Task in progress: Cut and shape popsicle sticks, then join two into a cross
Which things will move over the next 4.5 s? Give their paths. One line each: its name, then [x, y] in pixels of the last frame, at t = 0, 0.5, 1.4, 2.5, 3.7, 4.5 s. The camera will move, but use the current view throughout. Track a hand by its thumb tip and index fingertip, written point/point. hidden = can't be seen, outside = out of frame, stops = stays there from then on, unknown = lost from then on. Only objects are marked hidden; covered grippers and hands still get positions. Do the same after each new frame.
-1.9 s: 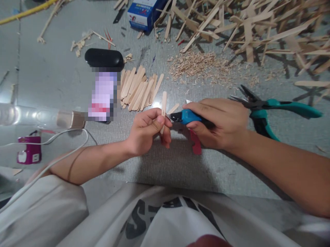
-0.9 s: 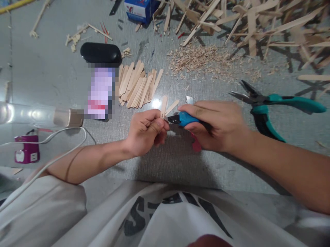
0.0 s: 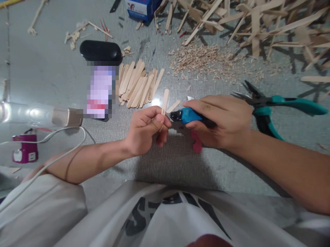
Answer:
left hand: [171, 109]/[163, 126] [176, 121]/[161, 136] [171, 105]/[163, 125] [167, 105]/[156, 116] [171, 107]/[155, 119] [169, 110]/[158, 123]
right hand: [186, 127]/[176, 107] [188, 130]/[176, 114] [181, 127]/[178, 106] [187, 124]/[184, 104] [190, 127]/[181, 116] [191, 127]/[180, 117]

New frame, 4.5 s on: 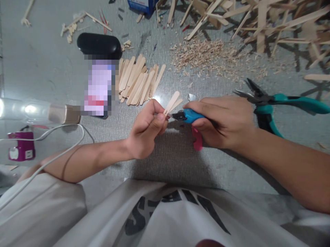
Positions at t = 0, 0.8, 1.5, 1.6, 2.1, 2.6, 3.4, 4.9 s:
wooden popsicle stick: [169, 107] [169, 110] [165, 103] stops
left hand: [171, 107]/[159, 121] [172, 113]/[161, 124] [167, 104]/[155, 117] [168, 103]/[154, 117] [168, 102]/[153, 117] [168, 103]/[155, 117] stops
right hand: [193, 125]/[181, 115] [188, 129]/[178, 113] [182, 125]/[177, 102] [183, 126]/[179, 102] [188, 126]/[180, 104] [183, 125]/[177, 105] [188, 125]/[181, 106] [190, 122]/[179, 106]

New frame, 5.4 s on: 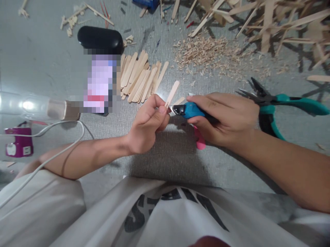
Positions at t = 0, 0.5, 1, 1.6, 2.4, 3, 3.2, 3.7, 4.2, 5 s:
wooden popsicle stick: [169, 99] [170, 98] [174, 104] [170, 99] [171, 99] [172, 104] [170, 102] [168, 98] stops
left hand: [173, 100]/[158, 114] [171, 100]/[158, 114] [178, 112]/[160, 118] [176, 100]/[158, 113] [175, 101]/[157, 114] [172, 108]/[155, 120] [171, 105]/[158, 119] [173, 99]/[155, 114] [177, 98]/[155, 112] [176, 101]/[156, 113]
right hand: [189, 122]/[182, 102] [189, 121]/[181, 103] [193, 125]/[184, 113] [194, 121]/[180, 106] [190, 122]/[180, 107] [188, 124]/[181, 113] [187, 123]/[180, 107] [182, 121]/[180, 101] [186, 117]/[182, 101] [187, 118]/[182, 107]

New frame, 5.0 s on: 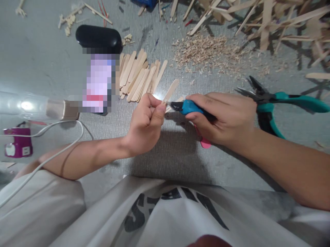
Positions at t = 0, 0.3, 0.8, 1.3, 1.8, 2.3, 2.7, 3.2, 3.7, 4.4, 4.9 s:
wooden popsicle stick: [168, 96] [168, 96] [167, 97] [169, 102] [170, 98] [168, 97] [168, 97] [165, 96] [168, 96] [170, 97] [173, 103]
blue utility knife: [194, 108] [194, 108] [194, 109] [194, 114] [198, 115] [194, 111] [193, 110] [198, 106] [193, 110] [194, 110] [196, 114]
left hand: [175, 100]/[155, 112] [174, 100]/[155, 112] [173, 99]/[154, 112] [168, 110]/[157, 124] [173, 104]/[156, 113] [172, 99]/[153, 111] [170, 102]/[154, 112] [171, 97]/[153, 110] [172, 95]/[155, 110] [175, 94]/[158, 113] [183, 100]/[156, 119]
right hand: [186, 117]/[181, 106] [185, 118]/[181, 106] [186, 117]/[180, 107] [188, 122]/[179, 114] [193, 120]/[187, 117] [189, 117]/[183, 109] [184, 118]/[184, 107] [177, 117]/[188, 101] [184, 120]/[181, 106] [185, 120]/[181, 105] [190, 125]/[180, 111]

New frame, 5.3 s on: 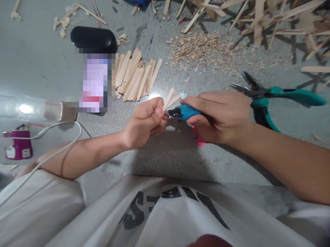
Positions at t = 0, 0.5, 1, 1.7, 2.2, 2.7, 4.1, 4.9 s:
wooden popsicle stick: [167, 103] [166, 100] [165, 99] [162, 100] [162, 100] [165, 101] [164, 94] [164, 93]
blue utility knife: [192, 113] [192, 110] [191, 108] [194, 104] [192, 106] [192, 109] [192, 107] [191, 104]
left hand: [180, 103]/[159, 118] [180, 103]/[163, 117] [177, 103]/[161, 117] [165, 107]/[159, 117] [168, 106]/[156, 118] [167, 110]/[156, 120] [173, 94]/[154, 108] [166, 100]/[155, 100]
right hand: [188, 122]/[174, 108] [186, 122]/[176, 104] [184, 123]/[177, 101] [186, 114]/[181, 101] [183, 117]/[178, 103] [187, 121]/[176, 105] [185, 118]/[178, 106] [179, 111]/[183, 101]

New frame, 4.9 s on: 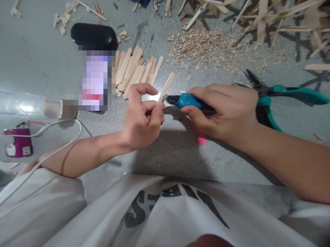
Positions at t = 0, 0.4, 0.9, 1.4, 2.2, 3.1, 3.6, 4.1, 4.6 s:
wooden popsicle stick: [164, 91] [161, 84] [173, 94] [179, 96] [174, 89] [167, 88] [184, 111] [185, 112] [178, 121]
blue utility knife: [192, 102] [194, 94] [196, 91] [201, 88] stops
teal-handled pliers: [273, 96] [273, 96] [273, 96] [273, 96] [268, 95] [219, 98] [219, 112] [222, 115] [218, 139]
left hand: [166, 97]/[155, 98] [165, 95]/[149, 93] [175, 103]/[158, 109] [178, 103]/[159, 108] [167, 99]/[156, 106] [162, 106]/[158, 109] [179, 128]/[169, 128] [180, 126]/[170, 129] [179, 126]/[171, 125]
right hand: [180, 109]/[183, 99] [183, 101]/[189, 93] [181, 97]/[181, 88] [176, 120]/[167, 110] [237, 107]/[265, 83] [205, 102]/[201, 93] [213, 119]/[204, 112] [214, 121]/[206, 116] [189, 149]/[214, 148]

